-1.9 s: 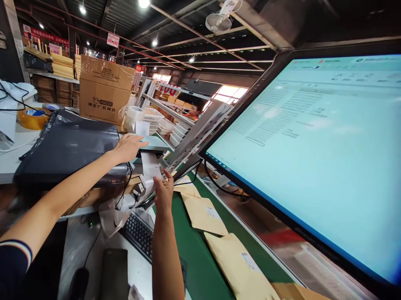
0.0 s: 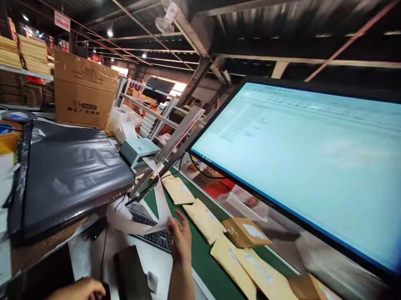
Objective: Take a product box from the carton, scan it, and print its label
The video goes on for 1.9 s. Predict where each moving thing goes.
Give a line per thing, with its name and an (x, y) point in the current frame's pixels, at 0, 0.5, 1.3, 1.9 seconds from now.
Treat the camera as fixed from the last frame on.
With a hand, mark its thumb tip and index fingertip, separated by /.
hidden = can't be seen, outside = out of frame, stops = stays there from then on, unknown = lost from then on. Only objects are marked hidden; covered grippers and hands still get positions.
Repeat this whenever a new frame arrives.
long white label backing strip: (160, 220) (164, 232) (167, 238) (176, 236)
left hand: outside/(105, 296) (104, 270)/(104, 264) (101, 280)/(103, 272) (103, 289)/(106, 281)
right hand: (169, 215)/(174, 210) (173, 227)/(179, 221) (179, 231)/(183, 226) (191, 229)/(193, 223)

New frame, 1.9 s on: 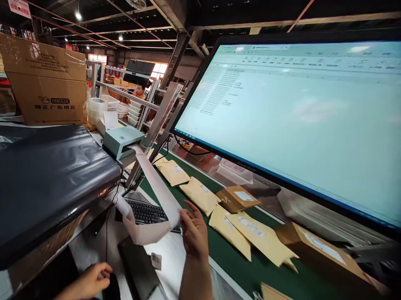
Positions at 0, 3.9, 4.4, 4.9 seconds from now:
long white label backing strip: (169, 218) (130, 201) (127, 198) hidden
left hand: (109, 282)/(112, 273) (118, 147)/(110, 147) (117, 134)/(108, 139) (119, 138)/(109, 137)
right hand: (181, 209)/(184, 202) (139, 132)/(134, 138) (134, 151)/(136, 155) unknown

